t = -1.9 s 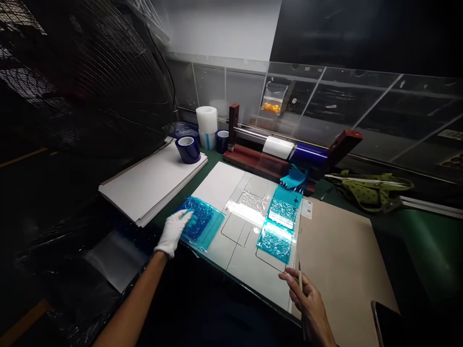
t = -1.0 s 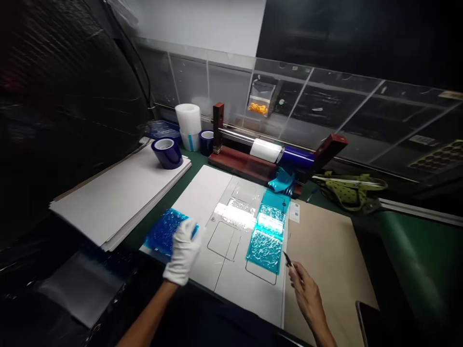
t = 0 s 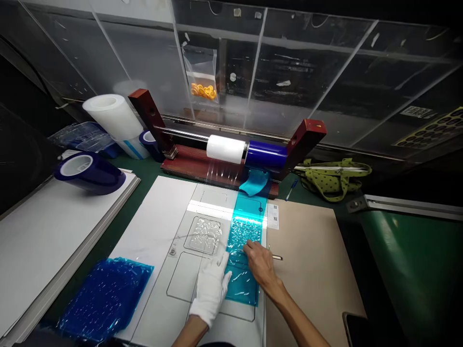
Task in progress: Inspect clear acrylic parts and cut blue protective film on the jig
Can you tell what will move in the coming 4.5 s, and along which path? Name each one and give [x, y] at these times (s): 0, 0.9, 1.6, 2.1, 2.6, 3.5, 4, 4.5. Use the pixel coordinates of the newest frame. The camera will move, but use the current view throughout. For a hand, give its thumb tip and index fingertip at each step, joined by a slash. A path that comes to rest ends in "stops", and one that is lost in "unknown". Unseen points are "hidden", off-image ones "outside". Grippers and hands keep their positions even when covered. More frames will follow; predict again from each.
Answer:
craft knife: [269, 255] [272, 297] [281, 337] outside outside [237, 286] [220, 268] [280, 296]
blue film-covered plate: [242, 277] [242, 277] [251, 288] [275, 315] [101, 311] [95, 305] stops
clear film-covered plate: [204, 235] [204, 235] [204, 235] [204, 235] [204, 235] [204, 235] [204, 241] [199, 268]
left hand: [228, 271]/[228, 253] [240, 300]/[234, 261] [251, 267]/[251, 251] [250, 303]/[245, 273] [42, 329]/[72, 299] [143, 277]/[134, 250] [209, 268]/[213, 232] [189, 278]/[209, 269]
right hand: [252, 250]/[249, 257] [272, 301]/[271, 303] [266, 303]/[273, 309] outside [262, 339]/[255, 309] [235, 289]/[237, 284] [221, 272]/[220, 273] [275, 299]/[278, 294]

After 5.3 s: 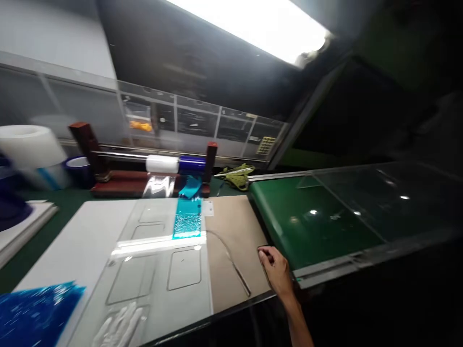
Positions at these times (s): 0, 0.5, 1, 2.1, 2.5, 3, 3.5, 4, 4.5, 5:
clear acrylic twin-plate molding: hidden [341, 219] [287, 203] [250, 74] [256, 70] [246, 77] [242, 110] [298, 114] [296, 124] [288, 130]
right hand: [263, 252]/[259, 251] [340, 208]/[344, 210] [287, 199]/[279, 199] [259, 96]/[254, 74] [250, 97]/[242, 63] [226, 104]/[206, 71] [248, 129]/[236, 116] [288, 154]/[287, 135] [285, 161]/[281, 147] [275, 167]/[274, 155]

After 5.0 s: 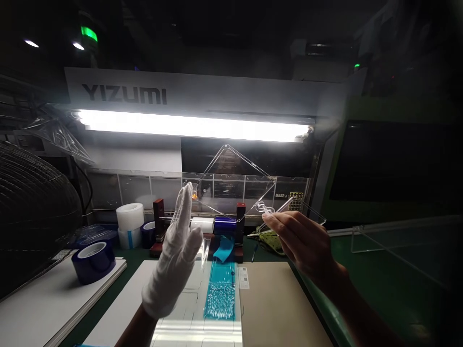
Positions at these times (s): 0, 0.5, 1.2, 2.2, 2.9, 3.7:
clear acrylic twin-plate molding: [264, 206] [234, 247] [261, 190] [245, 316] outside outside
left hand: [197, 226]/[186, 192] [211, 220]/[208, 189] [190, 205]/[197, 181] outside/[226, 279] outside/[239, 314] [185, 336]/[225, 318]
right hand: [271, 227]/[264, 220] [251, 251]/[245, 246] [270, 201]/[267, 192] [253, 316]/[247, 321] outside outside

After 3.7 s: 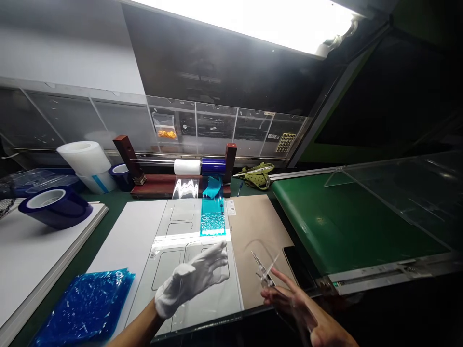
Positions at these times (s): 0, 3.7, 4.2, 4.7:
clear acrylic plate: hidden [401, 202] [345, 206] [242, 171]
clear acrylic plate: hidden hidden [398, 215] [318, 171]
right hand: [317, 345]/[271, 269] [431, 202]/[428, 202] [379, 199]/[371, 199] [292, 159]/[285, 158]

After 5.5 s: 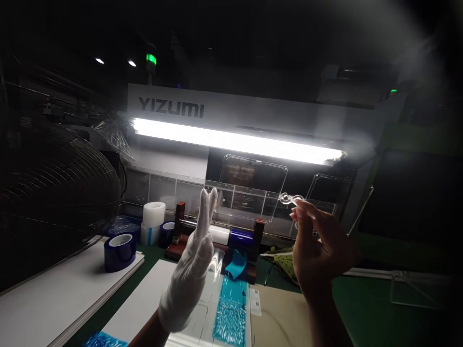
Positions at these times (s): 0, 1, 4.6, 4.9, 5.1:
clear acrylic plate: [250, 189] [224, 203] outside outside [192, 342]
clear acrylic plate: [340, 205] [295, 200] outside outside [262, 329]
left hand: [205, 235]/[205, 200] [245, 224]/[228, 177] outside/[209, 337] unknown
right hand: [297, 213]/[295, 204] [303, 234]/[307, 203] outside/[254, 333] outside/[267, 322] outside/[273, 304]

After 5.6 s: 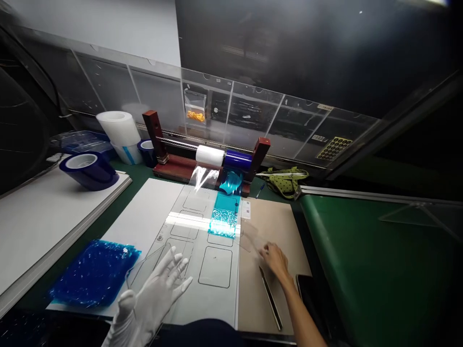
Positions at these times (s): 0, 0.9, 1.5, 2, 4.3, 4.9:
craft knife: [270, 297] [252, 326] [250, 330] [295, 327] [267, 293] [267, 293]
clear acrylic plate: [153, 270] [236, 343] [238, 341] [219, 310] outside outside
left hand: [143, 284]/[173, 245] outside/[252, 279] outside/[260, 278] outside/[243, 260] outside outside
right hand: [259, 252]/[261, 248] outside outside [261, 328]/[281, 332] unknown

